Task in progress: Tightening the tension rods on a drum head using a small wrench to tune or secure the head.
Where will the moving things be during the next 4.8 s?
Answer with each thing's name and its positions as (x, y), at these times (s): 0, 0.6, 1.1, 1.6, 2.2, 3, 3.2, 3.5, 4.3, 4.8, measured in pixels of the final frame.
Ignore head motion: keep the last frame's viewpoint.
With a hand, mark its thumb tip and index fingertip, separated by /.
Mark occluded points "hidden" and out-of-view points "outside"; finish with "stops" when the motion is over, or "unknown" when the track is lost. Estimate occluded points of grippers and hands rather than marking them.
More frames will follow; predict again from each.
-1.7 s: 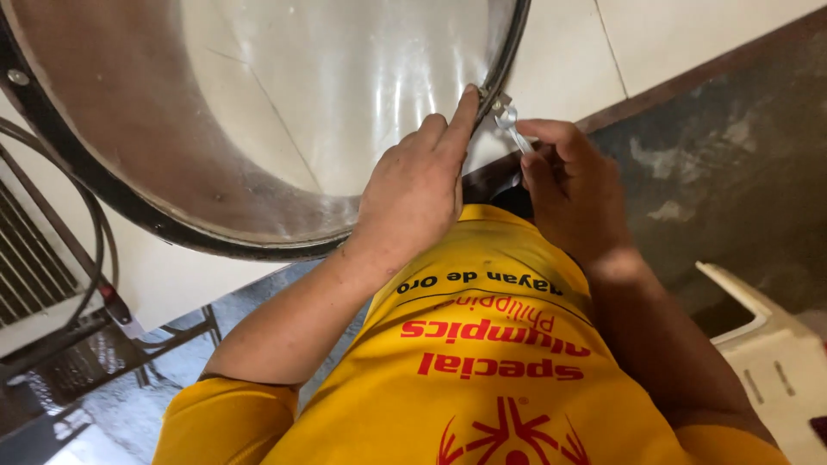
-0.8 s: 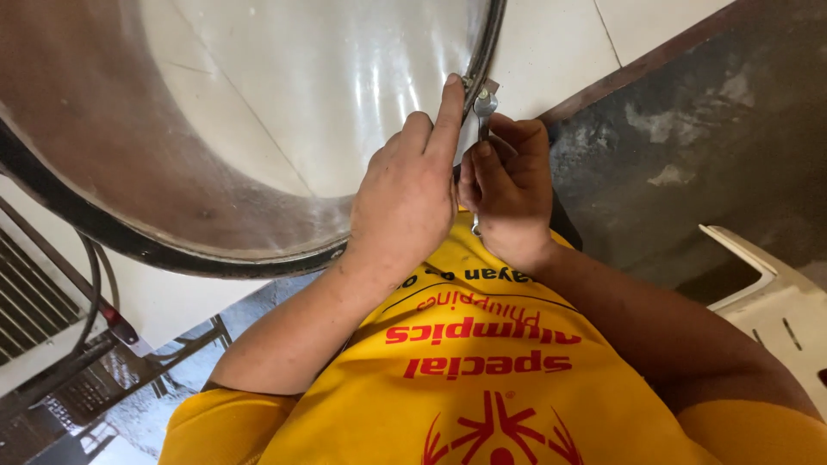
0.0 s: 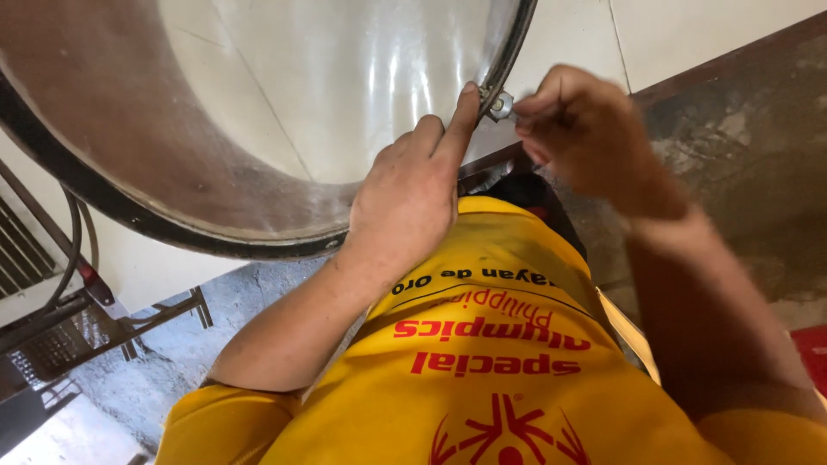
small silver wrench: (519, 116) (568, 99) (542, 134) (514, 138) (511, 142) (532, 93) (519, 83) (558, 90) (501, 149) (511, 134)
right hand: (518, 122)/(527, 126) (569, 106)/(548, 95) (557, 155)/(542, 134) (527, 161)/(529, 162) (518, 164)/(513, 158) (550, 91)/(545, 104) (534, 75)/(534, 80) (586, 102)/(572, 74) (495, 182)/(504, 152) (525, 156)/(517, 134)

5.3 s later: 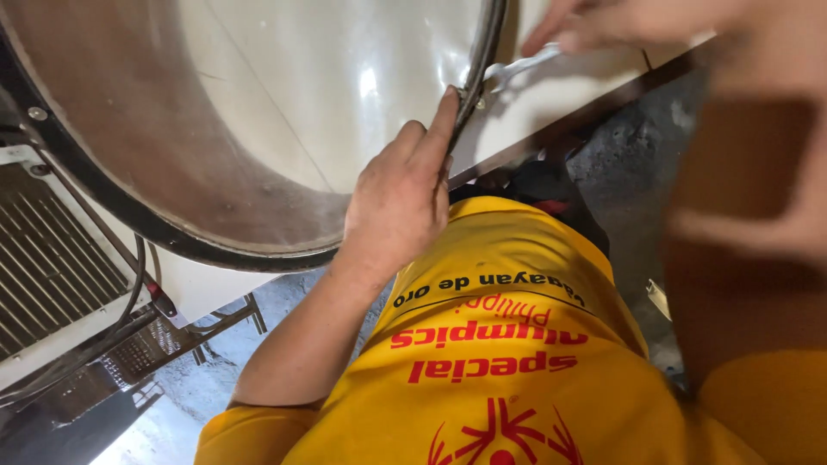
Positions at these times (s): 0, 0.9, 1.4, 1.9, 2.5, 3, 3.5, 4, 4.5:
small silver wrench: (527, 63) (489, 145) (516, 109) (525, 64) (505, 130) (496, 132) (516, 112) (524, 82) (558, 71)
left hand: (440, 171)/(451, 93) (446, 165)/(456, 88) (439, 167)/(454, 90) (443, 163)/(448, 88) (437, 172)/(451, 90) (419, 178)/(453, 88) (419, 174)/(440, 85) (411, 172)/(443, 90) (402, 194)/(446, 94)
right hand: (581, 68)/(551, 59) (490, 173)/(493, 148) (541, 120)/(522, 105) (551, 49)/(516, 56) (530, 150)/(512, 121) (502, 162)/(503, 140) (528, 118)/(520, 99) (544, 83)/(525, 70) (574, 103)/(566, 55)

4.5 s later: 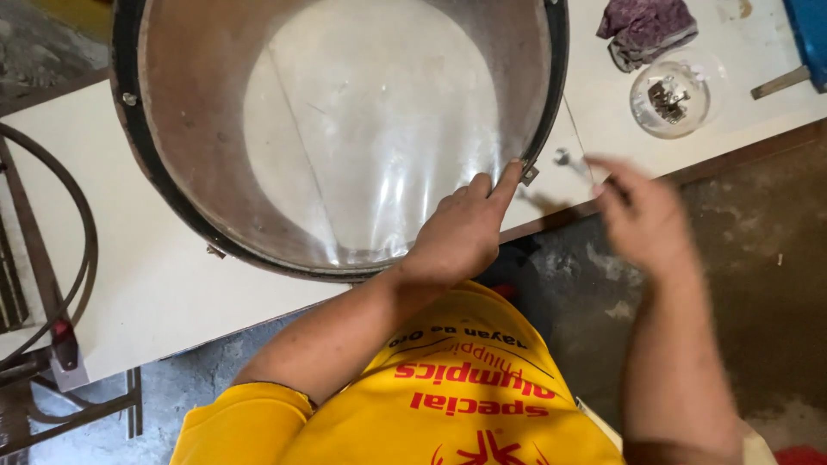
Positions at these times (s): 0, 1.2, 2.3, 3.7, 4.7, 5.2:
small silver wrench: (583, 171) (524, 201) (564, 192) (545, 197) (545, 189) (546, 190)
left hand: (472, 229)/(517, 166) (505, 237)/(515, 160) (486, 213)/(517, 164) (490, 215)/(519, 160) (478, 217)/(518, 163) (482, 218)/(518, 161)
right hand: (594, 190)/(587, 163) (523, 217)/(531, 197) (577, 201)/(567, 181) (546, 215)/(547, 184) (565, 215)/(552, 199) (560, 229)/(552, 197)

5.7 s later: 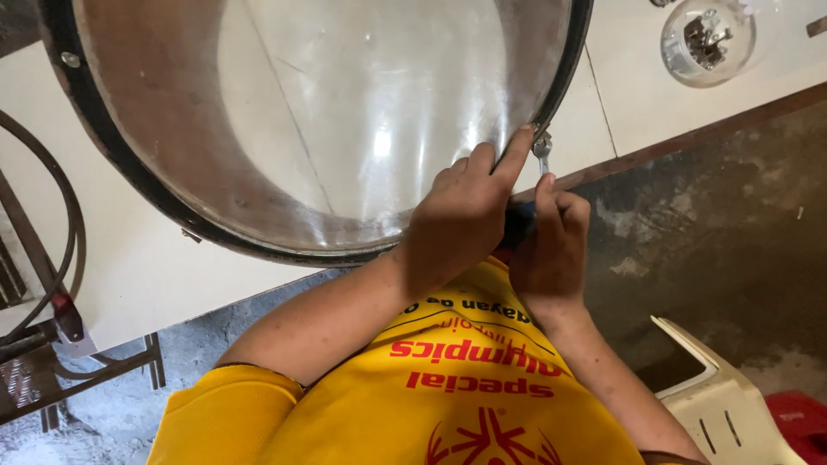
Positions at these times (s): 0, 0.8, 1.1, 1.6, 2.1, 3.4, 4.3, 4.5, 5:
small silver wrench: (544, 161) (528, 185) (542, 173) (544, 168) (544, 155) (550, 170) (575, 156) (560, 167) (539, 172)
left hand: (491, 172)/(530, 121) (488, 175)/(526, 121) (488, 175)/(525, 122) (491, 174)/(529, 121) (488, 173)/(524, 123) (489, 174)/(522, 124) (476, 187)/(525, 129) (474, 196)/(522, 128) (484, 188)/(523, 131)
right hand: (534, 218)/(549, 173) (531, 199)/(529, 171) (549, 193)/(550, 168) (545, 186)/(546, 168) (550, 189)/(546, 168) (555, 182)/(553, 162) (595, 163)/(585, 146) (575, 182)/(568, 164) (542, 198)/(541, 175)

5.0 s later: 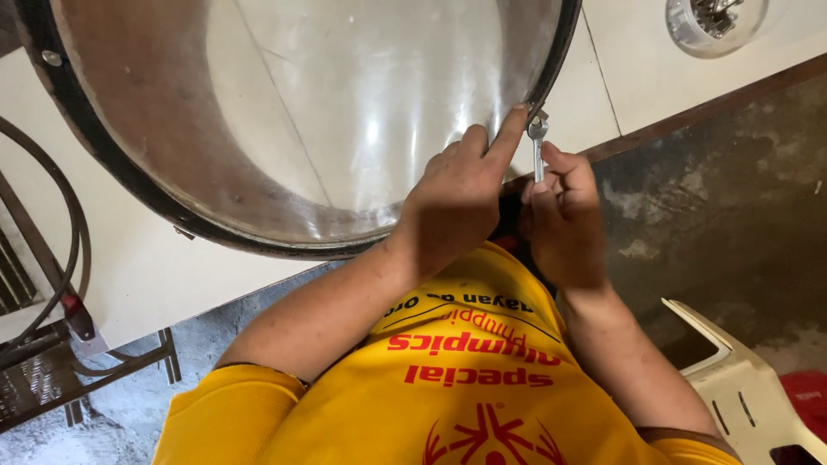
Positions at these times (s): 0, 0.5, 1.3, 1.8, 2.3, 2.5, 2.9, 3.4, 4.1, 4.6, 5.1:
small silver wrench: (538, 155) (525, 156) (555, 141) (589, 111) (550, 148) (540, 149) (529, 148) (567, 127) (550, 144) (558, 133) (583, 100)
left hand: (480, 174)/(518, 111) (495, 178)/(515, 111) (489, 162)/(517, 110) (464, 180)/(514, 110) (469, 183)/(518, 111) (467, 184)/(517, 110) (486, 178)/(516, 109) (470, 185)/(520, 104) (470, 177)/(516, 111) stops
right hand: (541, 181)/(540, 157) (512, 190)/(531, 151) (575, 165)/(551, 135) (606, 113)/(581, 103) (565, 165)/(560, 136) (546, 173)/(543, 148) (527, 175)/(534, 146) (588, 137)/(562, 120) (554, 160)/(549, 139) (572, 144)/(555, 123) (600, 96)/(581, 94)

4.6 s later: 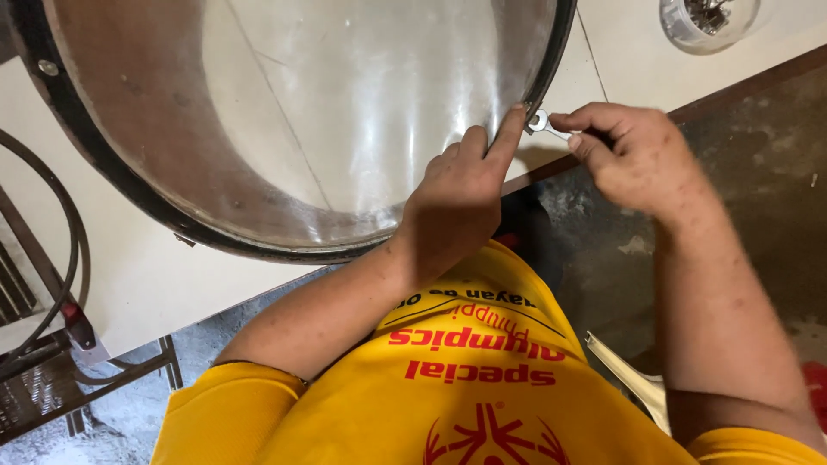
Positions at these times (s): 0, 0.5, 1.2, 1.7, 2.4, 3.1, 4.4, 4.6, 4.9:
small silver wrench: (557, 132) (581, 99) (540, 137) (531, 153) (568, 98) (560, 154) (543, 147) (550, 142) (553, 99)
left hand: (465, 174)/(516, 109) (466, 178)/(514, 106) (472, 177)/(515, 109) (489, 169)/(516, 110) (466, 171)/(513, 107) (476, 184)/(515, 107) (473, 179)/(512, 107) (469, 182)/(512, 107) (468, 183)/(513, 104)
right hand: (570, 142)/(554, 122) (598, 95)/(578, 93) (549, 181)/(553, 130) (528, 188)/(533, 134) (602, 105)/(553, 97) (565, 176)/(557, 151) (547, 161)/(553, 156) (558, 154)/(552, 147) (586, 93)/(560, 100)

